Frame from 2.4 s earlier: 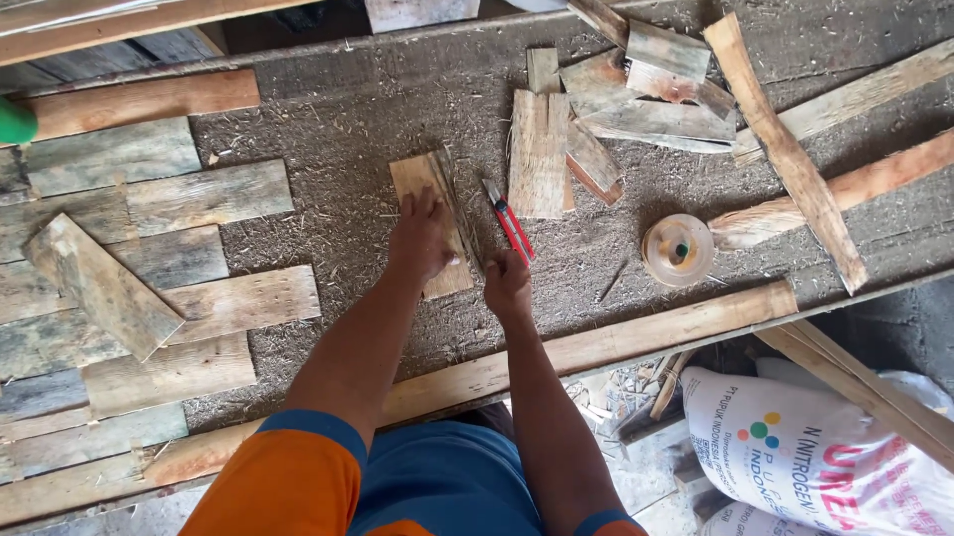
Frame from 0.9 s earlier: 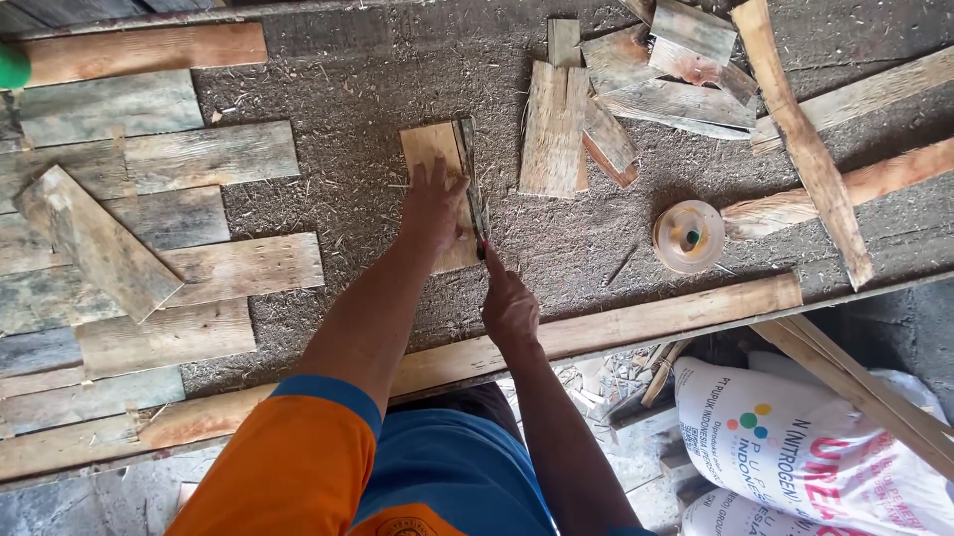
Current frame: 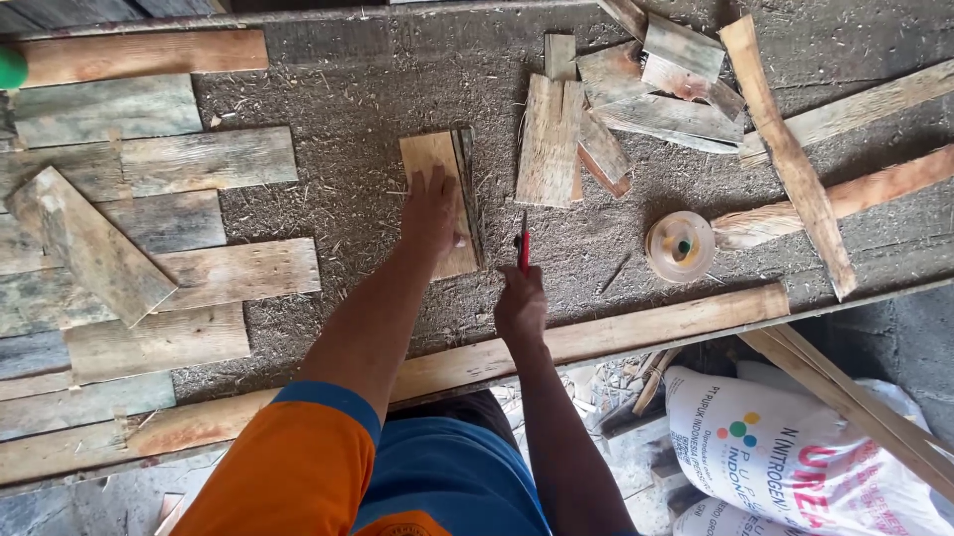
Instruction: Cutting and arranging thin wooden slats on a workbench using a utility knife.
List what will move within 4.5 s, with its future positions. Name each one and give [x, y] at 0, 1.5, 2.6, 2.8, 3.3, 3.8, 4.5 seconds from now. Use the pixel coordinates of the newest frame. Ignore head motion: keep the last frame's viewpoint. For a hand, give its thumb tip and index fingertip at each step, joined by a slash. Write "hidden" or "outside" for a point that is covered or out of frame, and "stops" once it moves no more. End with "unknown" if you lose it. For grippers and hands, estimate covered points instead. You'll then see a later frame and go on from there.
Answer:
light rectangular wooden slat: [440, 205] [444, 203] [445, 196] [449, 196] [455, 197] [458, 181] [454, 274]
red utility knife: [523, 250] [661, 437] [530, 240] [516, 230] [511, 228] [585, 259] [573, 265]
thin dark wood offcut strip: [471, 198] [680, 401] hidden hidden hidden hidden hidden
left hand: [463, 249]/[448, 172] [472, 246]/[458, 178] [468, 234]/[418, 207] [462, 231]/[419, 208] [444, 218]/[432, 215] [430, 198]/[424, 188] [434, 266]/[442, 256]
right hand: [510, 282]/[501, 267] [643, 424]/[641, 418] [505, 270]/[506, 256] [482, 253]/[487, 238] [482, 262]/[489, 242] [557, 268]/[572, 249] [506, 254]/[504, 244]

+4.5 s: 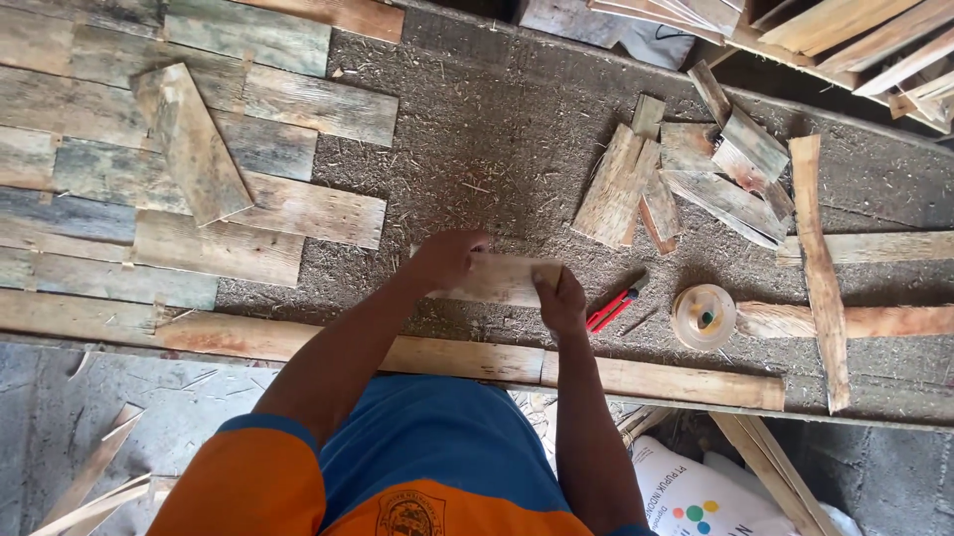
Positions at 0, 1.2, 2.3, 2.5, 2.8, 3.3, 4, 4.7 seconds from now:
light rectangular wooden slat: [486, 277] [563, 261] [574, 261] [571, 261] [573, 264] [570, 259] [570, 259] [503, 251]
left hand: [473, 263]/[483, 256] [455, 261]/[460, 257] [446, 244]/[447, 233] [454, 248]/[467, 230] [455, 253]/[461, 245] [456, 256]/[461, 246] [424, 231]/[433, 223] [417, 236]/[414, 231]
right hand: [537, 274]/[538, 266] [612, 285]/[610, 278] [620, 293]/[622, 291] [619, 294]/[619, 291] [619, 296]/[620, 293] [617, 291]/[618, 286] [616, 292]/[616, 289] [551, 259]/[556, 262]

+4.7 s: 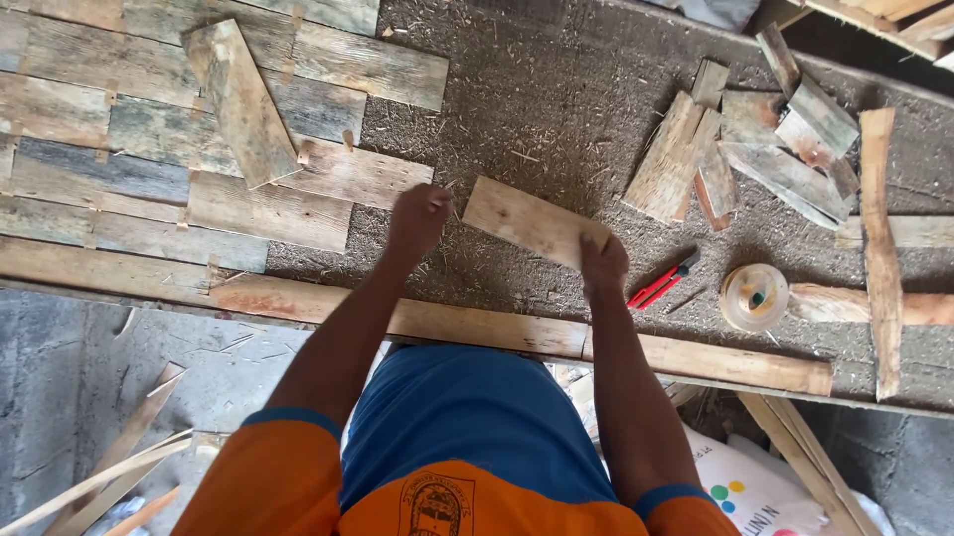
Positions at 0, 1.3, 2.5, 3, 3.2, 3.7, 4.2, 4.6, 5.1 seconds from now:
left hand: [452, 205]/[450, 200] [457, 216]/[454, 212] [439, 209]/[434, 195] [439, 210]/[432, 192] [438, 210]/[433, 195] [447, 216]/[436, 200] [450, 218]/[442, 194] [499, 230]/[508, 225] [541, 265]/[556, 234]

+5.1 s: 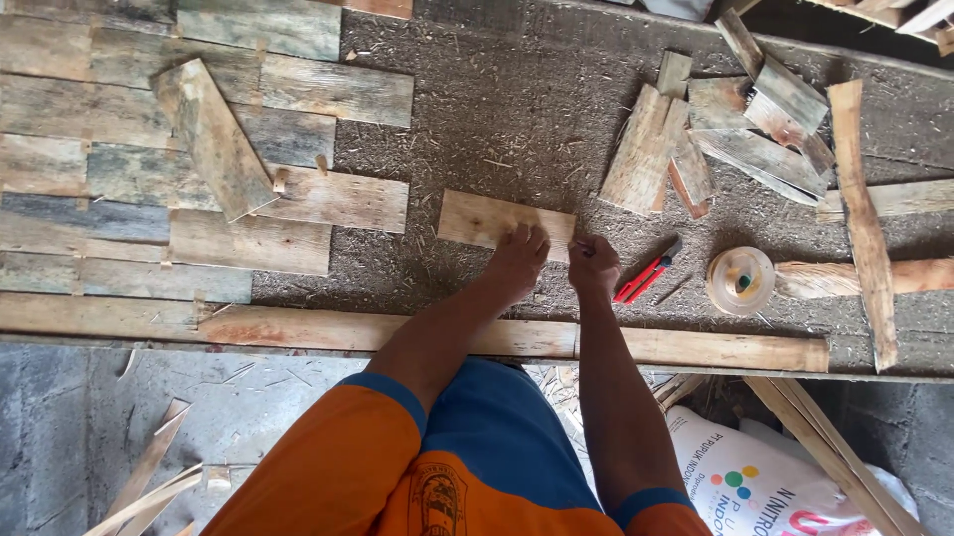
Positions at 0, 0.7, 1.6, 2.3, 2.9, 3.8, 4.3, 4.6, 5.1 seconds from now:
red utility knife: [647, 274] [654, 268] [572, 247] [566, 244] [569, 254] [564, 275] [564, 281] [560, 287] [570, 262]
left hand: [532, 270]/[544, 237] [531, 267]/[546, 244] [539, 255]/[550, 245] [532, 260]/[551, 241] [530, 269]/[553, 237] [529, 277]/[556, 249] [532, 270]/[557, 255] stops
right hand: [572, 243]/[579, 240] [640, 278]/[667, 275] [567, 270]/[583, 235] [568, 265]/[574, 229] [572, 265]/[572, 243] [566, 300]/[567, 268] [559, 308]/[570, 269] [558, 316]/[565, 280] [567, 275]/[577, 253]

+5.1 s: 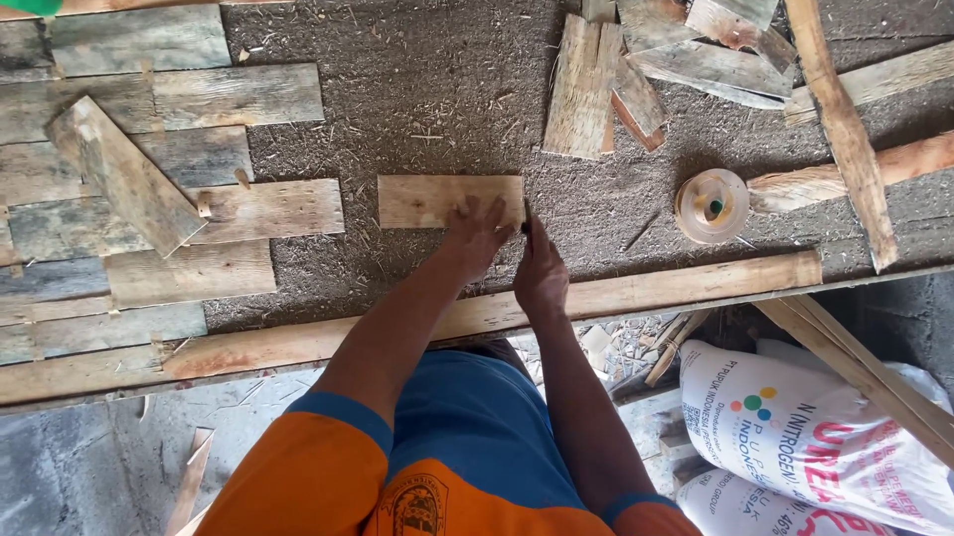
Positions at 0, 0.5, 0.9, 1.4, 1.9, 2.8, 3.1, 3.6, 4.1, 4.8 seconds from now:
red utility knife: [528, 228] [524, 208] [522, 207] [523, 215] [523, 239] [527, 235] [520, 208] [518, 206] [521, 230] [528, 256]
right hand: [529, 242]/[534, 217] [525, 225]/[532, 193] [523, 228]/[528, 193] [532, 232]/[524, 205] [530, 255]/[524, 233] [529, 255]/[534, 223] [522, 226]/[524, 199] [520, 223]/[527, 190] [528, 248]/[521, 223] [529, 278]/[528, 250]

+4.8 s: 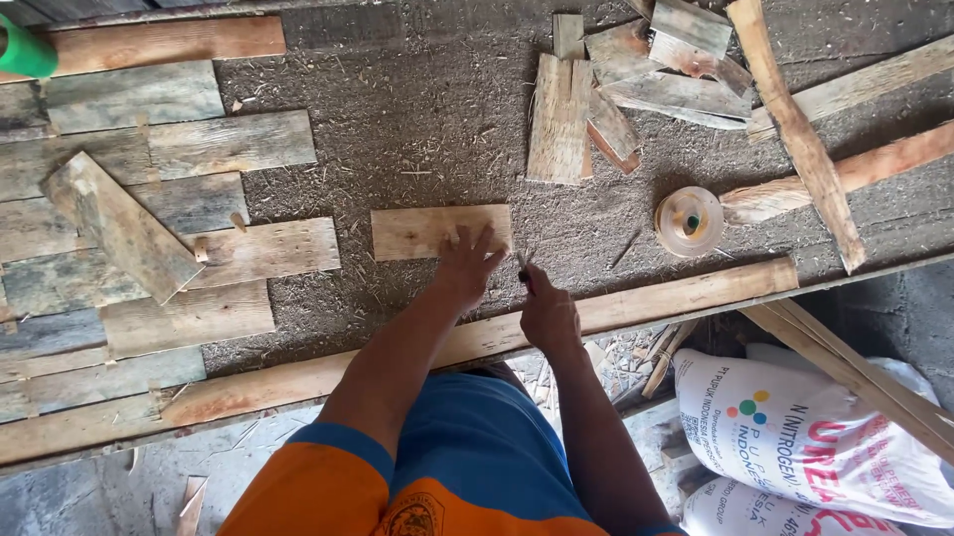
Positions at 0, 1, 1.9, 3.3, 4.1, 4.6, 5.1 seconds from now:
red utility knife: [525, 275] [513, 228] stops
right hand: [527, 297]/[524, 270] [517, 246]/[521, 220] [516, 244]/[510, 222] [519, 249]/[522, 222] [517, 254]/[519, 224] stops

